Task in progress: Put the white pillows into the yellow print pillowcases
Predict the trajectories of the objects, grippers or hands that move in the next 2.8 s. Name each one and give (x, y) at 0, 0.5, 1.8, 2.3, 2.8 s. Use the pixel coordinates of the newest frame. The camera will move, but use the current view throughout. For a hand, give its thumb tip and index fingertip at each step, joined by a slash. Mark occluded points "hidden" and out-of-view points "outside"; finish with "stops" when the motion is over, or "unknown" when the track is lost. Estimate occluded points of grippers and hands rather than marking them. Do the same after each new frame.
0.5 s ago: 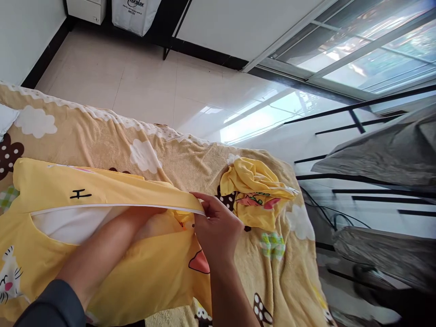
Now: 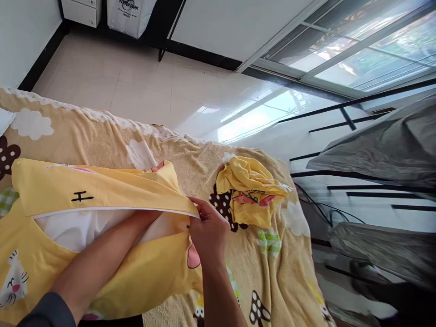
yellow print pillowcase: (106, 241) (102, 237) (101, 232) stops
white pillow: hidden (95, 225) hidden hidden (102, 233)
right hand: (190, 212)/(183, 200) (183, 183)/(178, 186) (194, 314)/(203, 318) (189, 303)/(197, 313) (188, 301)/(197, 313)

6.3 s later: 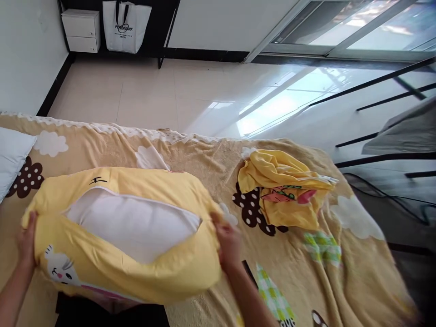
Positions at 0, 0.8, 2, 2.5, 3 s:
yellow print pillowcase: (126, 234) (130, 199) (170, 124) (134, 204) (135, 205)
white pillow: (133, 225) (133, 203) (160, 183) (134, 204) (135, 205)
left hand: (40, 209)/(42, 219) (111, 181)/(111, 165) outside (40, 194)/(44, 191) (53, 192)/(55, 203)
right hand: (224, 209)/(225, 225) (161, 181)/(164, 169) (346, 141)/(345, 131) (216, 197)/(214, 197) unknown

